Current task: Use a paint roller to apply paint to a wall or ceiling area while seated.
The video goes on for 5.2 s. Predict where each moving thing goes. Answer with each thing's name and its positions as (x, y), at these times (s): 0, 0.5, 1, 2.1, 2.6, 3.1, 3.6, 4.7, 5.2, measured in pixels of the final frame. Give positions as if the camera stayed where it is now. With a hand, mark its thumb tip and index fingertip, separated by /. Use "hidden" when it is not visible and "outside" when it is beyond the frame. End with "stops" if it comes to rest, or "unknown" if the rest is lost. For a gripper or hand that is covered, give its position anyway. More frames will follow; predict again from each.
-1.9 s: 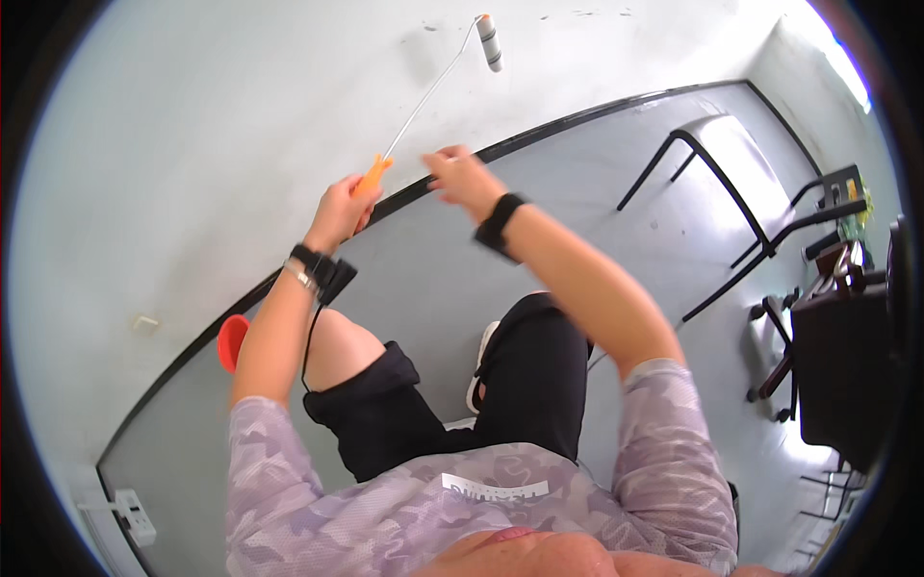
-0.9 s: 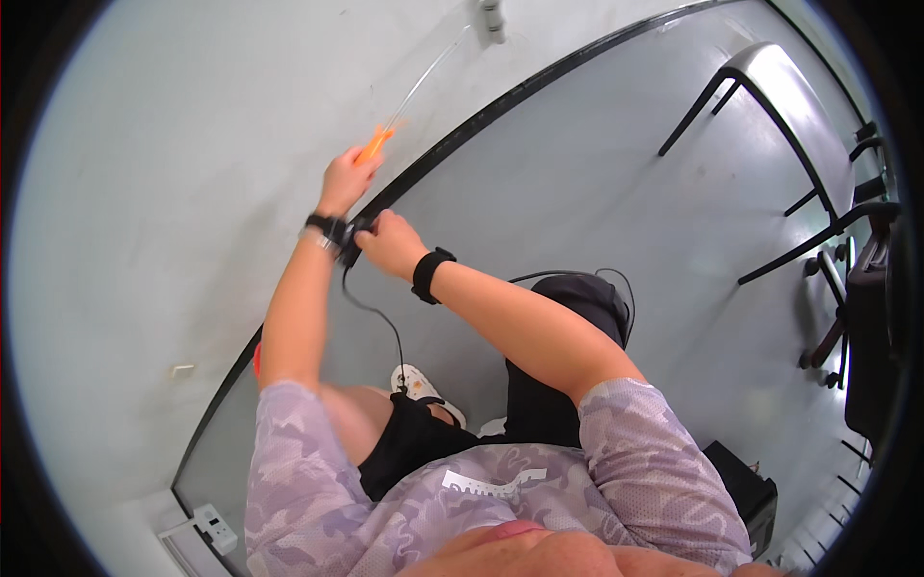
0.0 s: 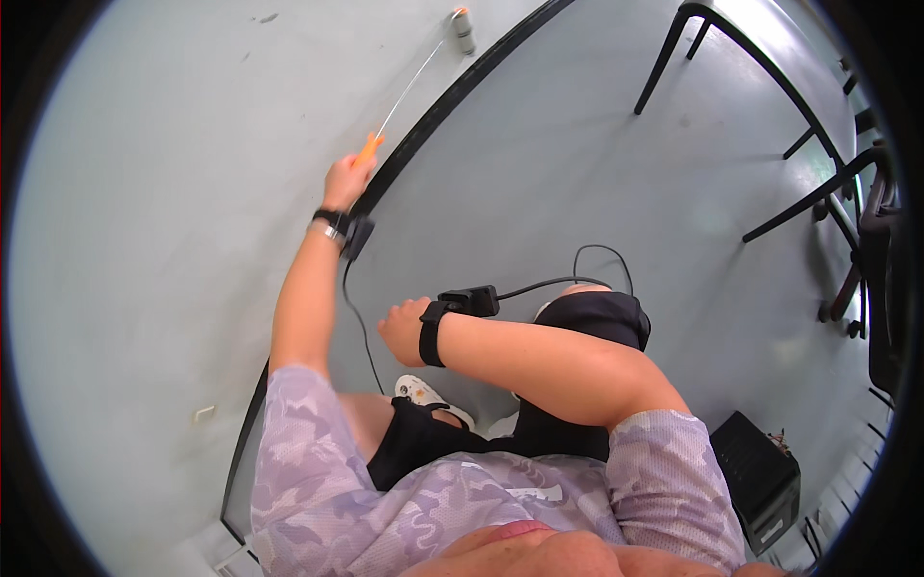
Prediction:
paint roller with orange handle: (410, 85) (342, 175) (409, 92) (368, 199) (356, 206) (367, 186) (364, 173) (369, 215) (373, 196)
left hand: (373, 159)/(369, 167) (308, 259)/(307, 265) (372, 157)/(365, 170) (348, 383)/(329, 350) (351, 411)/(340, 388) (332, 414)/(322, 393) (338, 411)/(328, 392) (343, 399)/(333, 381) (350, 400)/(342, 383)
right hand: (413, 344)/(401, 329) (425, 369)/(411, 356) (416, 354)/(408, 343) (356, 239)/(363, 241) (358, 278)/(361, 271) (372, 276)/(380, 260) (372, 262)/(375, 250) (389, 296)/(393, 291) (395, 275)/(404, 264)

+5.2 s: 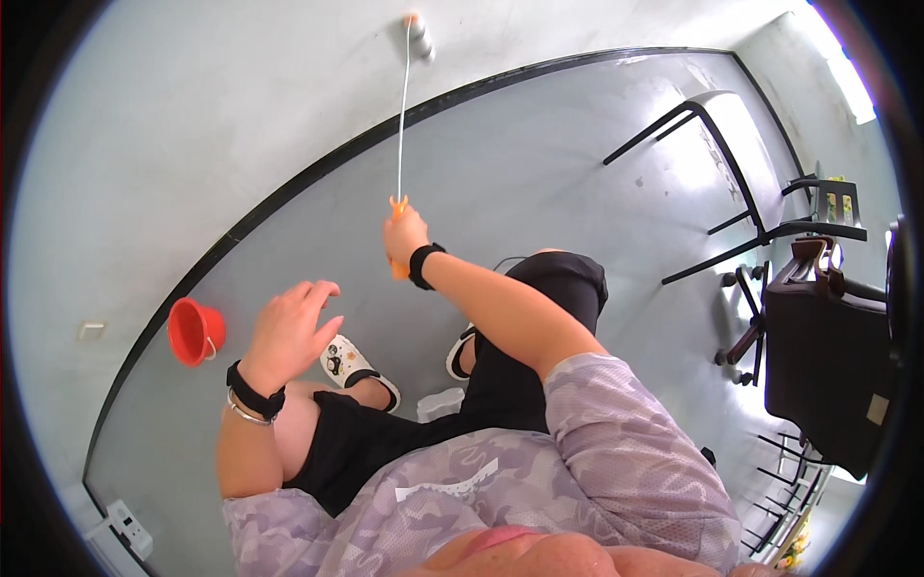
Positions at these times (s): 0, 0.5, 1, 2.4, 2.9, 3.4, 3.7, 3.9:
paint roller with orange handle: (401, 133) (449, 91) (406, 131) (518, 99) (468, 99) (495, 77) (472, 79) (488, 59)
left hand: (337, 314)/(335, 289) (329, 326)/(327, 302) (324, 327)/(320, 303) (321, 341)/(317, 316) (335, 337)/(335, 314) (342, 336)/(343, 314) stops
right hand: (389, 213)/(397, 207) (413, 151)/(412, 149) (378, 156)/(386, 160) (486, 101)/(492, 104) (440, 124)/(443, 127) (450, 116)/(451, 116) (438, 99)/(442, 100) (446, 95)/(450, 93)

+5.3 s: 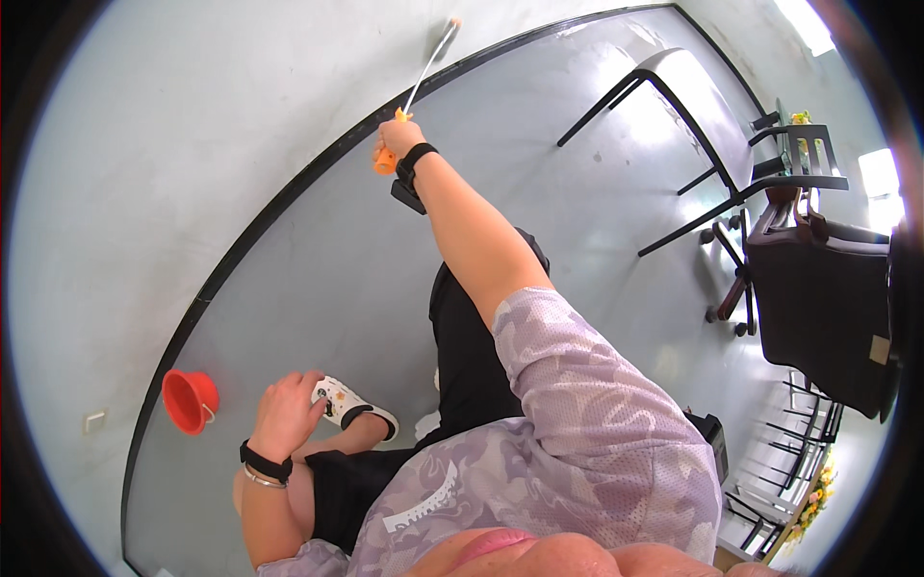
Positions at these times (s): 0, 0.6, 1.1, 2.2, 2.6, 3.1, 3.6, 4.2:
paint roller with orange handle: (413, 94) (429, 82) (423, 66) (408, 69) (416, 95) (407, 55) (401, 68) (370, 108)
right hand: (380, 127)/(385, 125) (393, 118)/(397, 118) (380, 110)/(382, 110) (376, 108)/(379, 105) (374, 131)/(375, 134) (369, 102)/(376, 93) (358, 107)/(357, 109) (332, 138)/(334, 139)

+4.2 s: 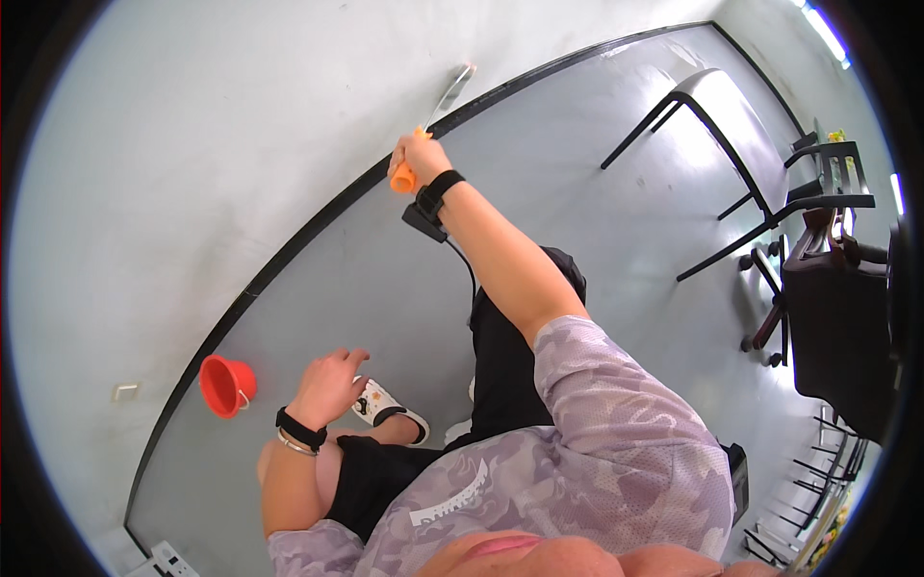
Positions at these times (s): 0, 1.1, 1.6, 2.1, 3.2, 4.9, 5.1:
paint roller with orange handle: (430, 123) (427, 114) (444, 100) (391, 181) (474, 121) (367, 217) (374, 202)
left hand: (365, 374)/(364, 354) (370, 376)/(370, 357) (373, 371)/(376, 350) (356, 367)/(355, 348) (374, 334)/(369, 320) (379, 378)/(378, 367) (379, 387)/(378, 378)
right hand: (394, 148)/(396, 149) (394, 177)/(406, 169) (408, 137)/(409, 137) (364, 210)/(364, 218) (458, 133)/(473, 141) (368, 219)/(387, 233) (376, 217)/(396, 218)

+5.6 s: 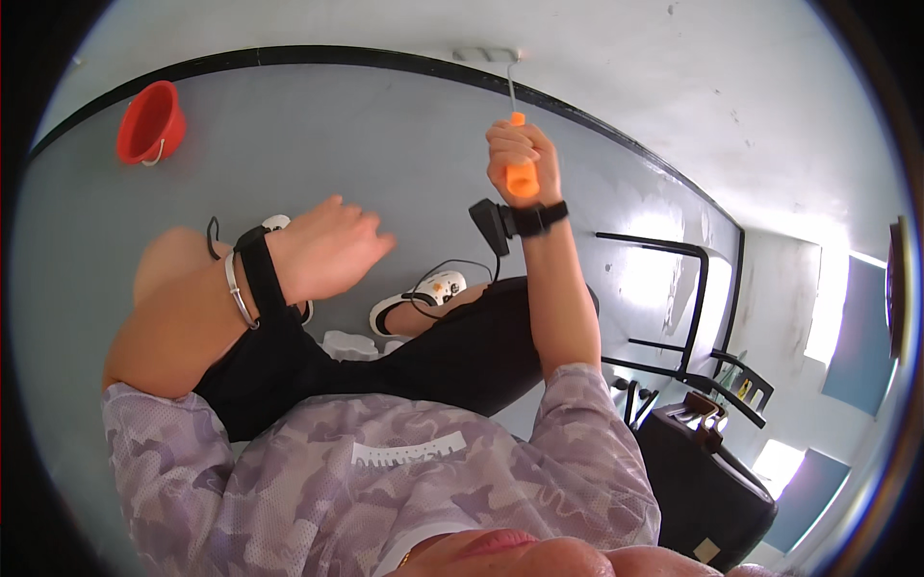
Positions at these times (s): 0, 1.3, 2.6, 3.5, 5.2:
paint roller with orange handle: (514, 107) (475, 96) (535, 34) (521, 52) (501, 66)
left hand: (351, 254)/(356, 245) (422, 139)/(415, 145) (441, 94)/(438, 88) (420, 122)/(420, 124) (429, 116)/(424, 117)
right hand: (510, 124)/(523, 135) (436, 109)/(433, 114) (430, 60)/(431, 63) (413, 87)/(415, 91) (419, 82)/(410, 91)

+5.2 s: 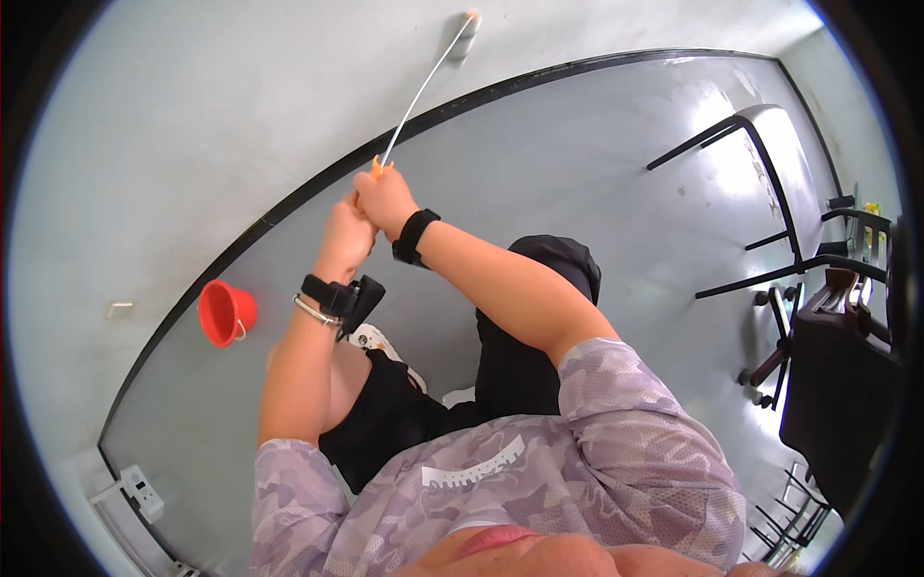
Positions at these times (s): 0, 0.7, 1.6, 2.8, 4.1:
paint roller with orange handle: (407, 115) (433, 109) (462, 82) (387, 127) (386, 136)
left hand: (383, 205)/(382, 207) (394, 186)/(394, 181) (419, 148)/(418, 151) (341, 192)/(336, 186) (345, 203)/(342, 200)
right hand: (364, 179)/(365, 190) (385, 158)/(383, 169) (408, 126)/(406, 135) (329, 168)/(324, 178) (332, 175)/(327, 185)

